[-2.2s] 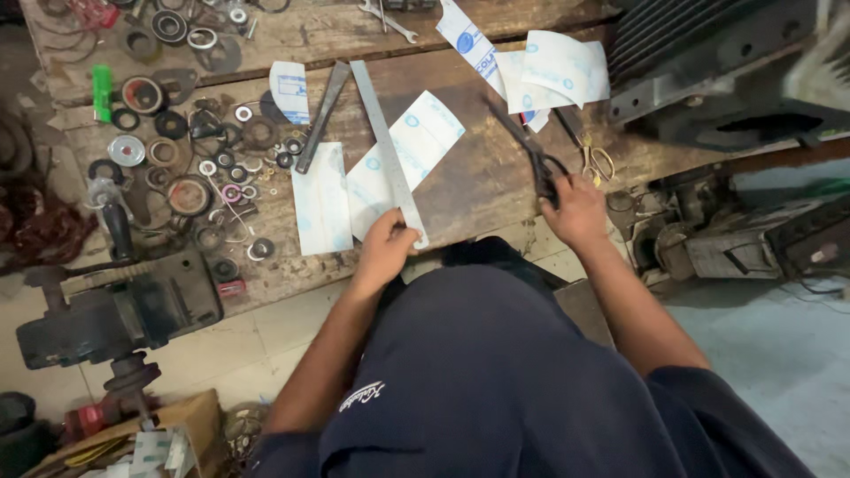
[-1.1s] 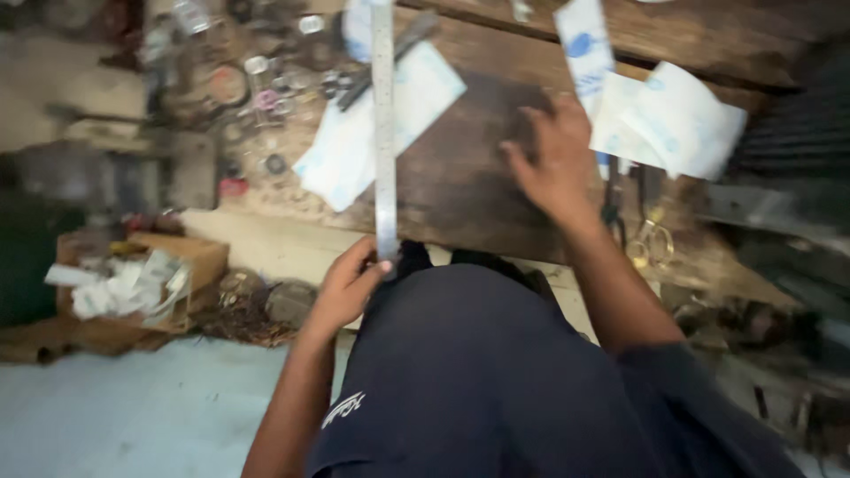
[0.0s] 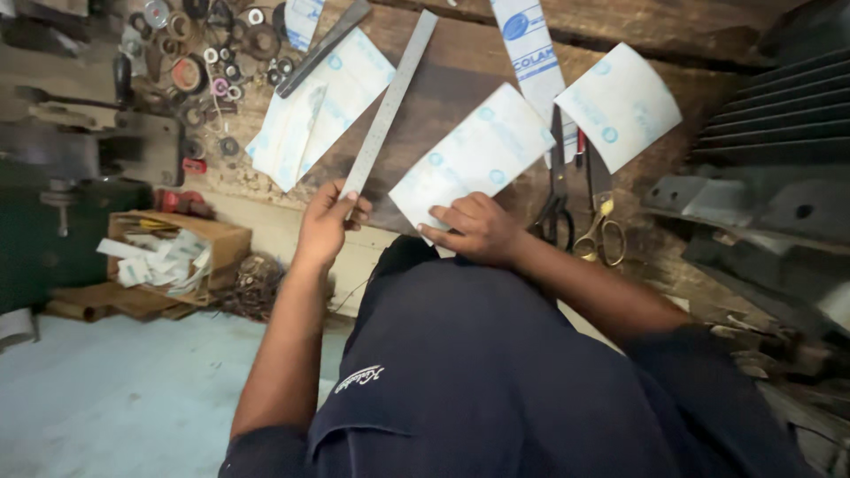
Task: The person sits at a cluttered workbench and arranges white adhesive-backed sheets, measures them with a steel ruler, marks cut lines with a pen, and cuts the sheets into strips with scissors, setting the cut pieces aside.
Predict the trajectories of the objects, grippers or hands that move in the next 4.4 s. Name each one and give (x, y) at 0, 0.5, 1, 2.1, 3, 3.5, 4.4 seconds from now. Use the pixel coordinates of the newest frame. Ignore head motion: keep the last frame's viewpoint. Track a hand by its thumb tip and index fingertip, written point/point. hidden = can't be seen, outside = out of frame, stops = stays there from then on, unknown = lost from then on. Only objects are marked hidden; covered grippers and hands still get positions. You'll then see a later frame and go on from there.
steel ruler: (389, 114) (377, 102) (361, 108) (368, 118) stops
long white adhesive sheet: (329, 106) (329, 106) (329, 106) (328, 150) (339, 179) (327, 169) (330, 162)
long white adhesive sheet: (471, 159) (411, 156) (410, 193) (401, 174) (400, 168) (397, 177) (394, 184)
left hand: (352, 194)/(358, 193) (340, 193)/(344, 185) (305, 224)/(299, 191) (247, 167)/(251, 132) (271, 223)/(273, 192) (260, 264)/(271, 215) (264, 230)/(262, 229)
right hand: (444, 236)/(422, 229) (444, 225)/(430, 212) (438, 266)/(426, 247) (279, 236)/(268, 214) (369, 245)/(394, 201) (379, 242)/(387, 231) (378, 244)/(381, 246)

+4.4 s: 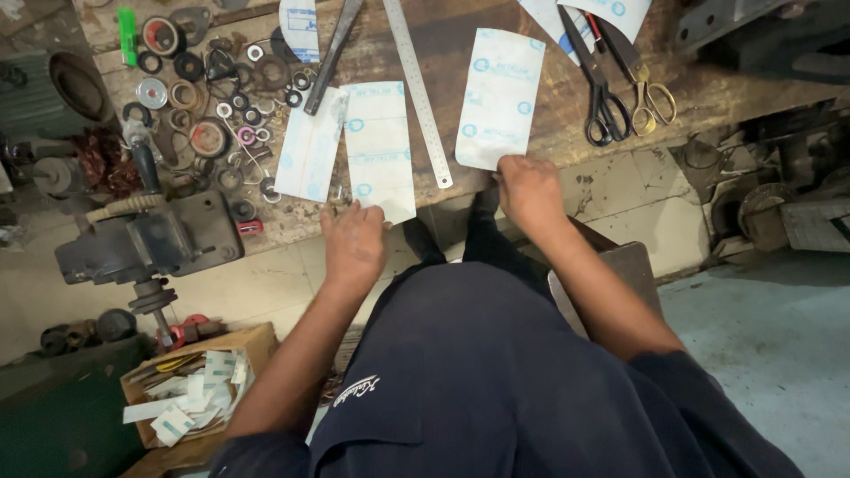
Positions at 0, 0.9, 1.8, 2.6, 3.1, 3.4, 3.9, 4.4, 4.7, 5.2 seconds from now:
long white adhesive sheet: (380, 159) (381, 163) (381, 163) (382, 165) (381, 138) (382, 137) (381, 140) (377, 144) (379, 143) (394, 133)
long white adhesive sheet: (499, 102) (498, 109) (500, 109) (501, 110) (504, 100) (506, 96) (503, 103) (503, 106) (503, 103) (502, 74)
left hand: (382, 223)/(379, 224) (404, 252)/(390, 228) (417, 246)/(391, 234) (412, 248)/(400, 213) (413, 217)/(404, 191) (420, 212)/(407, 191) (421, 215)/(417, 214) (413, 221)/(413, 207) (414, 212)/(416, 200) (440, 209)/(436, 175)
right hand: (500, 177)/(505, 176) (493, 195)/(493, 170) (488, 202)/(495, 177) (493, 184)/(498, 175) (493, 183)/(497, 176) (497, 175)/(501, 170) (503, 188)/(498, 167) (508, 180)/(507, 171) (514, 182)/(496, 159) (520, 167)/(501, 129)

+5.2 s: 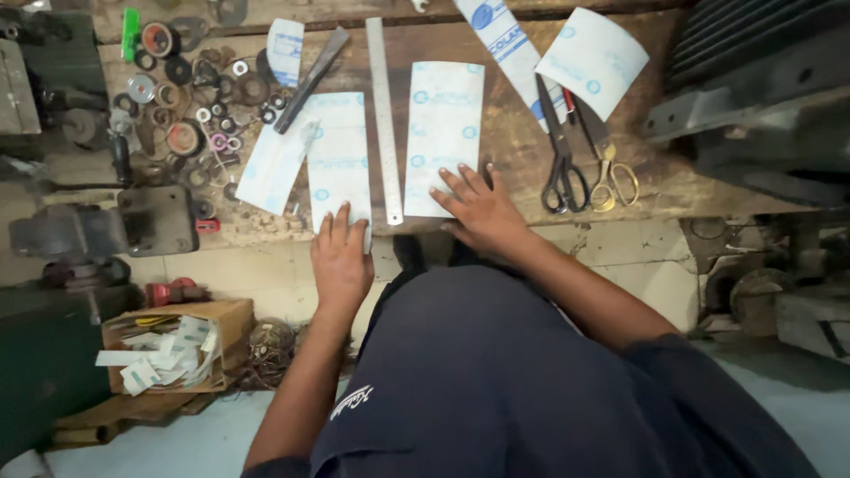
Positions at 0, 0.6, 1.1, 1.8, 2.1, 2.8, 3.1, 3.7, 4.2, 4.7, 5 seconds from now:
long white adhesive sheet: (339, 171) (352, 156) (345, 148) stops
long white adhesive sheet: (444, 138) (459, 132) (463, 123) (457, 106) stops
short curled white adhesive sheet: (592, 62) (603, 44) (511, 145) (481, 150) (474, 162) (473, 179) (474, 190) (474, 182) (476, 179) stops
left hand: (361, 253)/(362, 221) (378, 222)/(385, 217) (481, 208)/(471, 146) (458, 135)/(448, 116) (463, 160)/(453, 133) (448, 182)/(427, 181) (449, 180)/(423, 177) (451, 180)/(427, 174) (454, 180)/(431, 174) (452, 176)/(430, 167) (453, 173)/(431, 163)
right hand: (446, 228)/(434, 189) (604, 74)/(615, 54) (566, 146)/(561, 131) (504, 186)/(496, 154) (509, 195)/(504, 150) (521, 145)/(518, 115) (521, 144)/(524, 141) (518, 144)/(518, 128) (518, 140)/(521, 129) (518, 134)/(523, 129) (520, 132)/(522, 126)

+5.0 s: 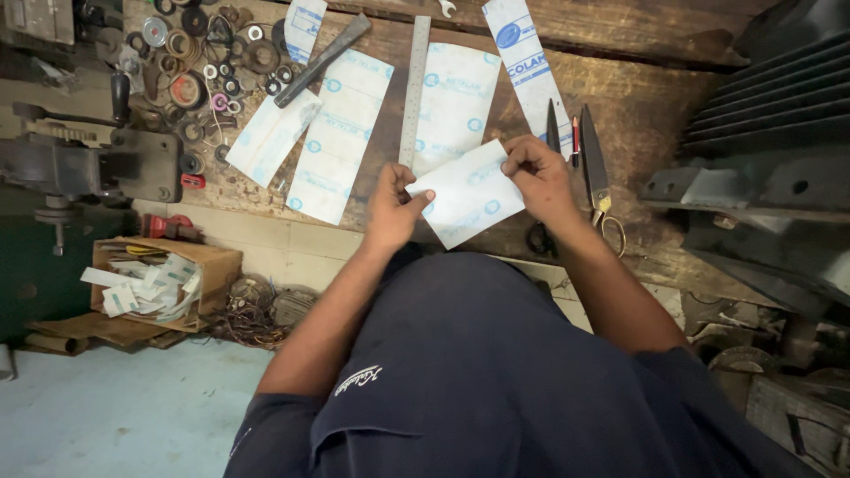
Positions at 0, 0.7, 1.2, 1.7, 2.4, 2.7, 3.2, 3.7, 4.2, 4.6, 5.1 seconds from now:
steel ruler: (413, 116) (405, 126) (424, 161) (481, 116) (602, 115) (599, 108) (561, 142) stops
long white adhesive sheet: (454, 121) (454, 121) (454, 121) (454, 121) (452, 128) (435, 176) (427, 149) (399, 166) (374, 161) stops
short curled white adhesive sheet: (466, 193) (522, 179) (520, 185) (596, 156) (617, 140) stops
left hand: (431, 193)/(412, 178) (385, 220)/(373, 203) (387, 248)/(368, 236) (441, 234)/(443, 214) (494, 221)/(484, 172) (429, 266)/(422, 204) (384, 232)/(391, 186) (304, 238)/(304, 223) (297, 234)/(298, 221) (295, 244)/(295, 218) (290, 227)/(290, 220)
right hand: (508, 168)/(509, 163) (562, 166)/(576, 128) (561, 176)/(569, 146) (635, 182)/(622, 145) (573, 127)/(605, 88) (562, 151)/(588, 119) (404, 240)/(396, 211) (364, 247)/(358, 225) (329, 229)/(335, 222) (316, 243)/(334, 233) (325, 233)/(327, 222)

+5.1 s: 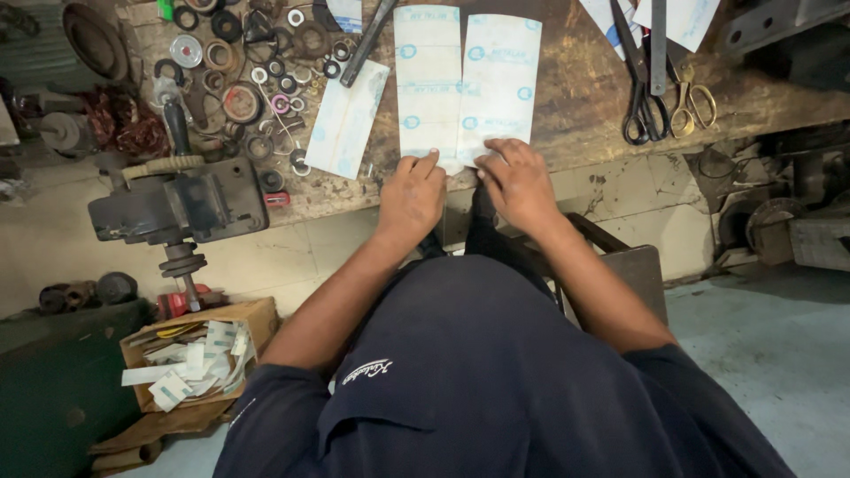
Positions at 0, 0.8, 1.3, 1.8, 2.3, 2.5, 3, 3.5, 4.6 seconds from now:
long white adhesive sheet: (429, 90) (429, 103) (426, 105) (424, 103) (423, 109) (424, 109) (425, 113) (428, 117) (418, 69)
long white adhesive sheet: (499, 92) (498, 107) (492, 110) (488, 108) (488, 109) (491, 115) (494, 125) (503, 131) (550, 58)
left hand: (443, 183)/(441, 175) (449, 153)/(450, 135) (450, 140)/(450, 127) (447, 134)/(457, 107) (449, 142)/(451, 99) (441, 143)/(457, 110) (442, 153)/(450, 141) (449, 165)/(455, 155) (532, 144)/(521, 112)
right hand: (482, 174)/(481, 161) (519, 152)/(511, 131) (513, 138)/(519, 134) (512, 140)/(516, 136) (514, 137)/(520, 110) (533, 142)/(517, 118) (531, 150)/(523, 145) (548, 154)/(540, 150) (593, 93)/(595, 63)

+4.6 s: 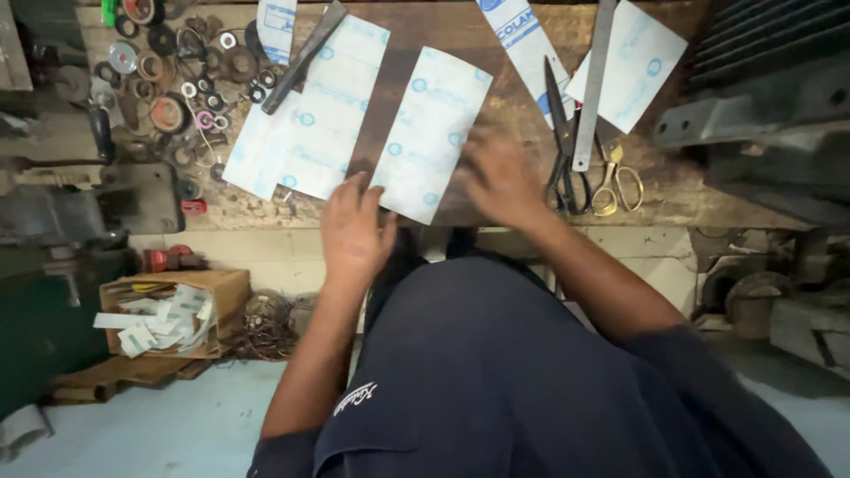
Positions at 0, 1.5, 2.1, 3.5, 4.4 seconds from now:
steel ruler: (595, 70) (595, 70) (598, 20) (395, 155) (402, 155)
long white adhesive sheet: (430, 133) (430, 133) (448, 125) (439, 96) (439, 96)
red and black pencil: hidden (582, 145) (638, 60) (396, 181) (412, 174)
left hand: (392, 216)/(379, 186) (320, 175)/(299, 156) (416, 183)/(410, 149) (364, 169)/(354, 133) (370, 157)/(356, 118)
right hand: (462, 176)/(464, 149) (578, 153)/(569, 140) (599, 85)/(617, 57) (392, 208)/(375, 185) (395, 196)/(392, 174)

